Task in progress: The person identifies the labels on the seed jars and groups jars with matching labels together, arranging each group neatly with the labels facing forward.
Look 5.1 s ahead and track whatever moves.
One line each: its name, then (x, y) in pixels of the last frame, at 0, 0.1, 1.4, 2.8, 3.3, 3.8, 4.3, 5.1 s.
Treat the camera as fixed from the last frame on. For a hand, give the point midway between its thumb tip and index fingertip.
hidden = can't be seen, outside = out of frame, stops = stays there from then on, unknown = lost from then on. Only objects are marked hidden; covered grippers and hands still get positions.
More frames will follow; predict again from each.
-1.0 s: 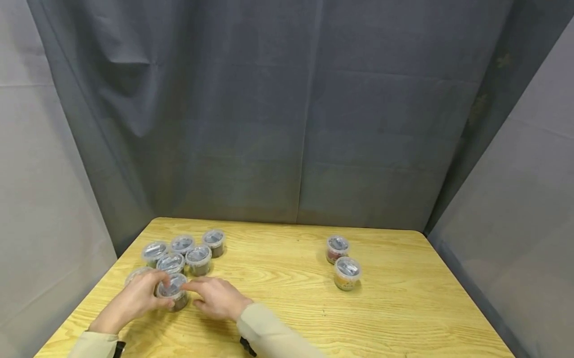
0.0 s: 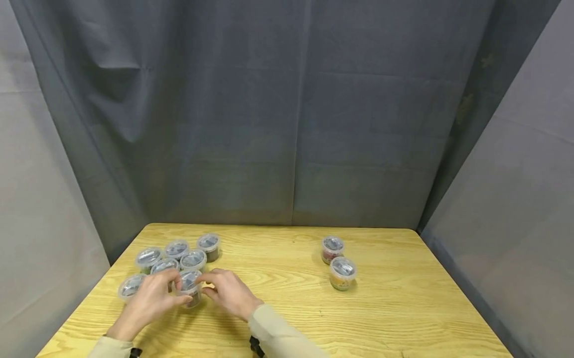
seed jar with purple label: (190, 288) (195, 285) (244, 269) (273, 259) (277, 258) (276, 257) (280, 255) (283, 255)
left hand: (196, 291) (202, 288) (250, 264) (279, 254) (285, 254) (285, 253) (287, 252) (291, 251)
right hand: (209, 284) (214, 281) (261, 264) (294, 255) (296, 256) (296, 254) (300, 253) (302, 250)

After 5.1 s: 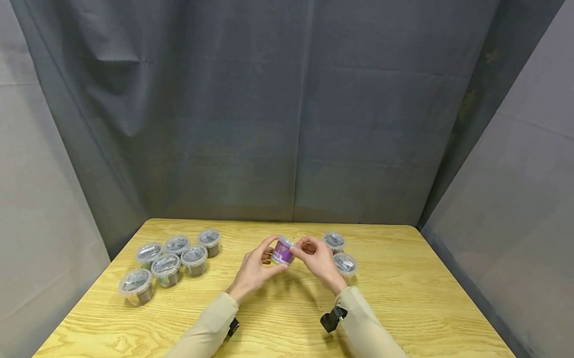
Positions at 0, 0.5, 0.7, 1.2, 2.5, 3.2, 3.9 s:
seed jar with purple label: (284, 252) (285, 249) (288, 249) (294, 249) (305, 245) stops
left hand: (291, 248) (294, 246) (296, 244) (301, 238) (310, 244) stops
right hand: (302, 247) (303, 244) (304, 243) (309, 243) (319, 243) stops

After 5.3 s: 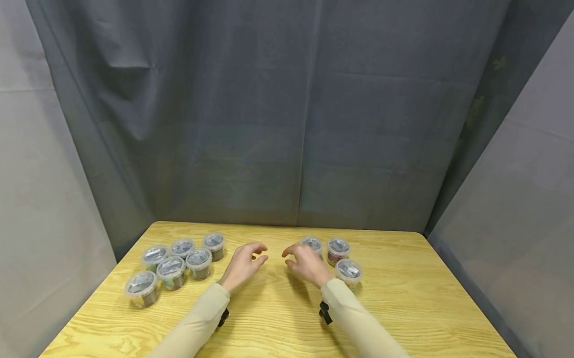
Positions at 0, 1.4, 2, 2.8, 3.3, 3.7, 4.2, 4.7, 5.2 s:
seed jar with teal label: (199, 264) (199, 264) (202, 263) (208, 268) (228, 266) (244, 268) (258, 264) (272, 263) (280, 259)
left hand: (277, 250) (221, 259) (208, 267) (219, 269) (237, 268) (251, 269) (266, 260) (279, 256) (289, 253)
right hand: (293, 257) (249, 268) (222, 270) (235, 266) (244, 263) (257, 265) (273, 260) (286, 258) (297, 255)

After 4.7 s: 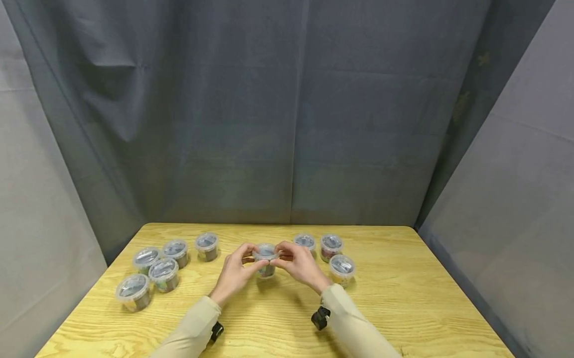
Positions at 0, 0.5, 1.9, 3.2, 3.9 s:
seed jar with teal label: (265, 262) (274, 258) (292, 257) (301, 257) (306, 255)
left hand: (273, 254) (283, 252) (301, 253) (310, 253) (313, 252)
right hand: (280, 256) (291, 253) (309, 254) (319, 254) (324, 252)

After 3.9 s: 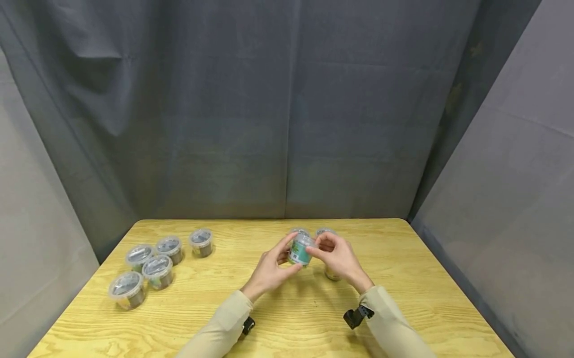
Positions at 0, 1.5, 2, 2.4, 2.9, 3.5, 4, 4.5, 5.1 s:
seed jar with teal label: (301, 250) (326, 269) (343, 282) (348, 290) stops
left hand: (308, 246) (328, 256) (343, 278) (349, 289) (349, 290) (349, 290) (336, 279) (307, 264) (279, 256)
right hand: (318, 246) (342, 265) (359, 279) (365, 290) (365, 292) (365, 289) (358, 260) (333, 253) (294, 256)

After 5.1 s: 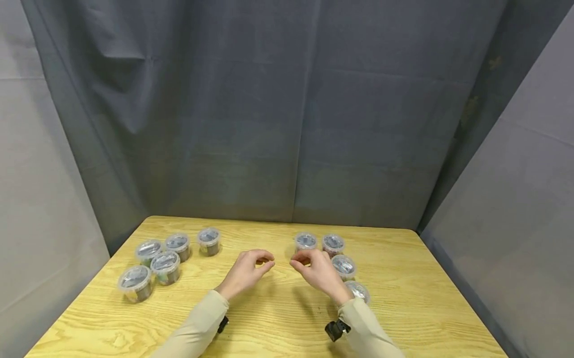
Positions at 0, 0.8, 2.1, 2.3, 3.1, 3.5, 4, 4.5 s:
seed jar with yellow label: (209, 242) (209, 242) (211, 241) (212, 241) (226, 247) (237, 245) (249, 246) (256, 242)
left hand: (284, 259) (239, 246) (220, 243) (222, 243) (235, 247) (245, 247) (254, 244) (263, 238)
right hand: (299, 260) (262, 253) (230, 246) (231, 247) (242, 243) (251, 243) (260, 243) (270, 237)

